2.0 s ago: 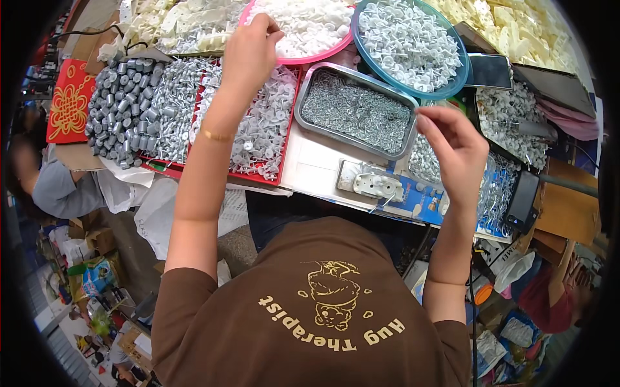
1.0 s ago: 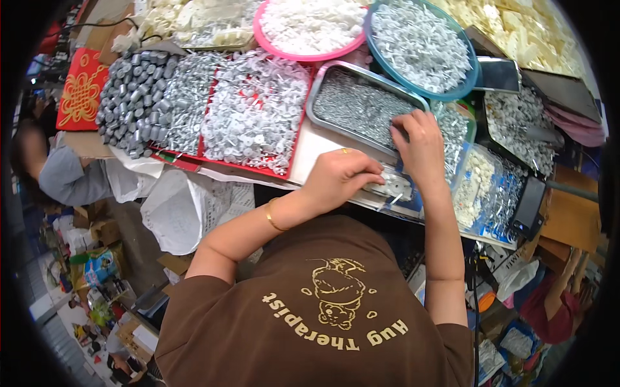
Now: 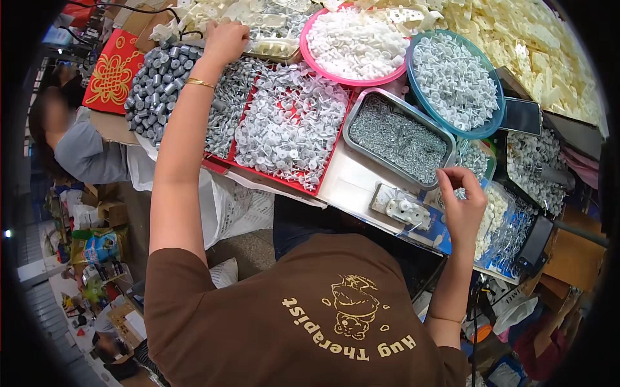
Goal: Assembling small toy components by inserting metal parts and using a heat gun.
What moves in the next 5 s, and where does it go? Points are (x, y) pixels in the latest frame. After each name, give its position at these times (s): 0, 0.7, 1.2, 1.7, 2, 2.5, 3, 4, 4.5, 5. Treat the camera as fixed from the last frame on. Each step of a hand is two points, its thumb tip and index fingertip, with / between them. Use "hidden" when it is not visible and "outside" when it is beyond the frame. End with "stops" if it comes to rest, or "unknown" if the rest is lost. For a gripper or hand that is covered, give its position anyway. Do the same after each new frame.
white gear with stem: hidden (377, 155) (402, 187) hidden hidden hidden hidden hidden hidden hidden
left hand: (242, 38)/(244, 39) (374, 162)/(379, 147) (399, 192)/(401, 187) (388, 221)/(394, 216) (395, 209)/(395, 204) (225, 92)/(228, 83) (223, 82)/(220, 83) (382, 203)/(390, 196) (388, 217)/(387, 207) (303, 123)/(297, 111)
right hand: (442, 173)/(445, 171) (418, 175)/(412, 168) (417, 194)/(422, 182) (404, 215)/(403, 200) (410, 211)/(409, 201) (497, 165)/(499, 162) (524, 143)/(527, 144) (407, 217)/(413, 211) (439, 188)/(442, 178) (514, 68)/(523, 78)

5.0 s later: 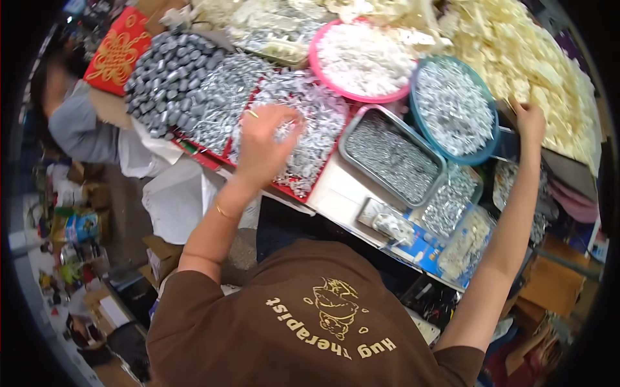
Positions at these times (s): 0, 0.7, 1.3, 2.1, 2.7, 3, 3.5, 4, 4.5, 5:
cream gearbox cover with holes: hidden (474, 188) (464, 213) (392, 223) stops
left hand: (302, 129)/(298, 116) (226, 60)/(217, 51) (396, 242)/(406, 228) (367, 225)/(372, 211) (370, 233)/(387, 209) (375, 238)/(392, 207) (377, 236)/(386, 216) (370, 230)/(392, 215) (369, 226)/(391, 213) (381, 232)/(383, 214)
right hand: (514, 99)/(521, 109) (493, 204)/(501, 187) (463, 221)/(457, 208) (389, 235)/(403, 218) (389, 239)/(401, 219) (390, 241)/(401, 220) (399, 243)/(410, 223) (396, 243)/(408, 221) (372, 256)/(391, 244) (411, 243)/(413, 242)

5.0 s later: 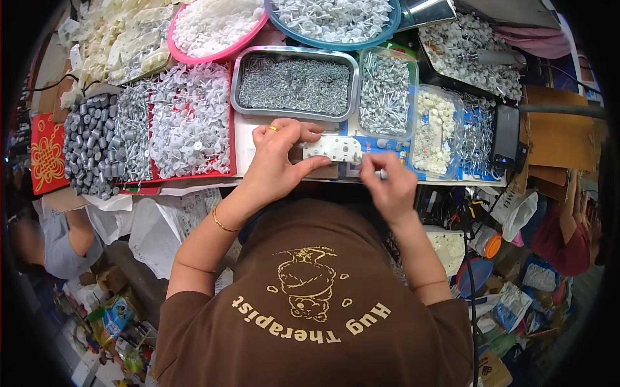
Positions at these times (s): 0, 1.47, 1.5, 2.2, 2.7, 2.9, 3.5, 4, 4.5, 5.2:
left hand: (324, 163)/(313, 144) (276, 98)/(275, 98) (278, 104)/(278, 104) (280, 91)/(272, 89) (283, 88)/(276, 90) (277, 93)/(275, 86) (311, 165)/(306, 159) (308, 161)/(303, 157) (337, 172)/(341, 158) (284, 94)/(278, 91)
right hand: (365, 159)/(367, 157) (419, 148)/(420, 137) (411, 154)/(412, 145) (349, 102)/(356, 99) (333, 97)/(339, 94) (343, 96)/(346, 93) (344, 105)/(344, 99) (333, 100)/(336, 93) (361, 141)/(368, 144) (477, 47)/(515, 56)

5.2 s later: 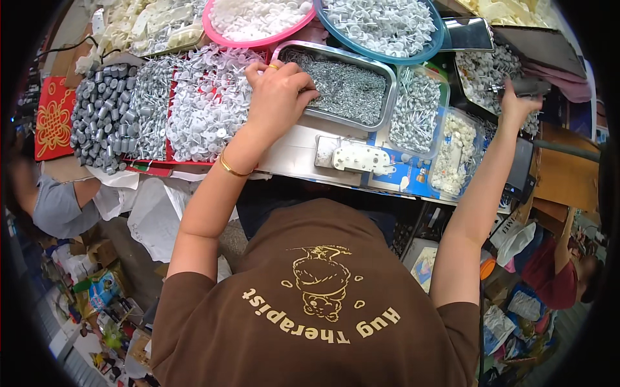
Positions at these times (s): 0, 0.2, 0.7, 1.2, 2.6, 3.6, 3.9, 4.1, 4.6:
grey electric screwdriver: (528, 87) (558, 93) (485, 166) (484, 190) (489, 192) (449, 131) (414, 161) (422, 194) (452, 177)
cream gearbox cover with holes: (361, 159) (361, 159) (361, 159) (361, 159) (377, 161) (359, 158) (349, 158) (342, 159) (355, 158)
left hand: (315, 94)/(310, 90) (308, 88)/(306, 87) (328, 154)/(328, 150) (334, 173)/(333, 165) (379, 177)/(382, 150) (347, 176)/(335, 147) (341, 169)/(336, 146) (339, 172)/(340, 151) (349, 173)/(342, 149)
right hand: (503, 76)/(537, 90) (529, 81)/(550, 94) (500, 157)/(439, 128) (508, 194)/(444, 145) (438, 188)/(425, 160) (390, 135)/(387, 120) (317, 179)/(342, 149) (346, 192)/(356, 154) (407, 169)/(395, 153)

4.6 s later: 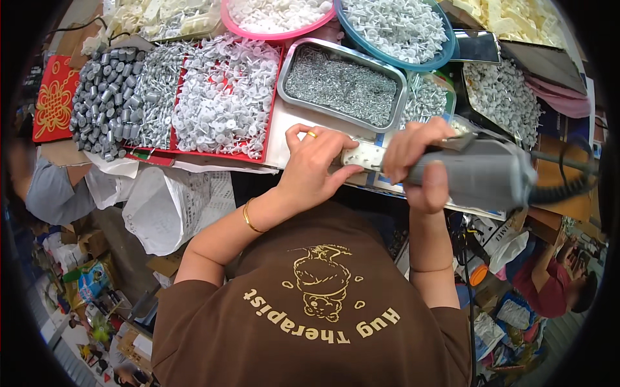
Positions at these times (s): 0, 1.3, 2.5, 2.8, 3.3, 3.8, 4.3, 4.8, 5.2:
grey electric screwdriver: (470, 174) (481, 199) (517, 92) stops
cream gearbox cover with holes: (364, 157) (381, 160) hidden hidden hidden hidden hidden hidden hidden
cream gearbox housing base: hidden hidden hidden hidden (187, 20) (380, 149) (383, 154) (384, 156) (389, 154)
thin metal axle: hidden hidden hidden hidden hidden (474, 124) (407, 167) (382, 170) (379, 172)
left hand: (358, 171)/(353, 147) (362, 177)/(382, 175) (153, 133)/(151, 129) (195, 21)/(196, 14) (183, 21)/(182, 14) (352, 152)/(352, 142) (356, 151)/(356, 146) stops
right hand: (429, 165)/(412, 151) (494, 246)/(426, 138) (483, 155)/(487, 154) (488, 157)/(493, 152) (495, 147)/(494, 142) (475, 127)/(476, 117) (441, 153)/(409, 163) (399, 160)/(386, 166) (371, 186)/(376, 169)

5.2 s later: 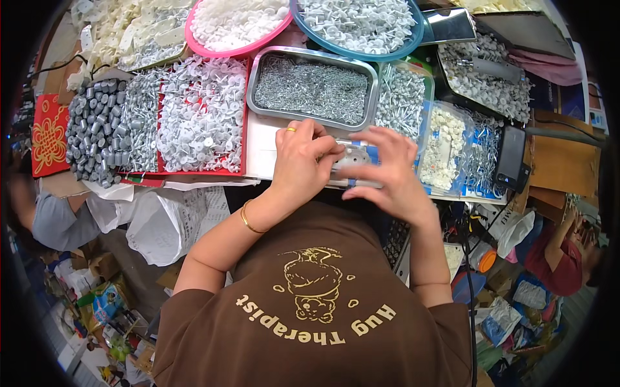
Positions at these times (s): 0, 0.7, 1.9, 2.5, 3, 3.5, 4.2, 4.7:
cream gearbox housing base: (353, 157) (330, 161) stops
white gear on metal shaft: hidden hidden (387, 35) (376, 69) (388, 112) (367, 105) (346, 125) (341, 157)
small white plastic gear: hidden hidden hidden hidden (224, 35) (285, 80) (334, 124) hidden
left hand: (334, 155)/(335, 152) (214, 96)/(211, 94) (341, 156)/(340, 152) (342, 160)/(342, 154) (227, 38)/(223, 41) (273, 74)/(282, 74) (315, 121)/(325, 119) (333, 157)/(330, 151)
right hand: (351, 188)/(355, 170) (401, 121)/(400, 117) (387, 33)/(404, 36) (382, 77)/(386, 66) (397, 113)/(395, 105) (369, 104)/(369, 97) (349, 122)/(353, 116) (386, 112)/(388, 103)

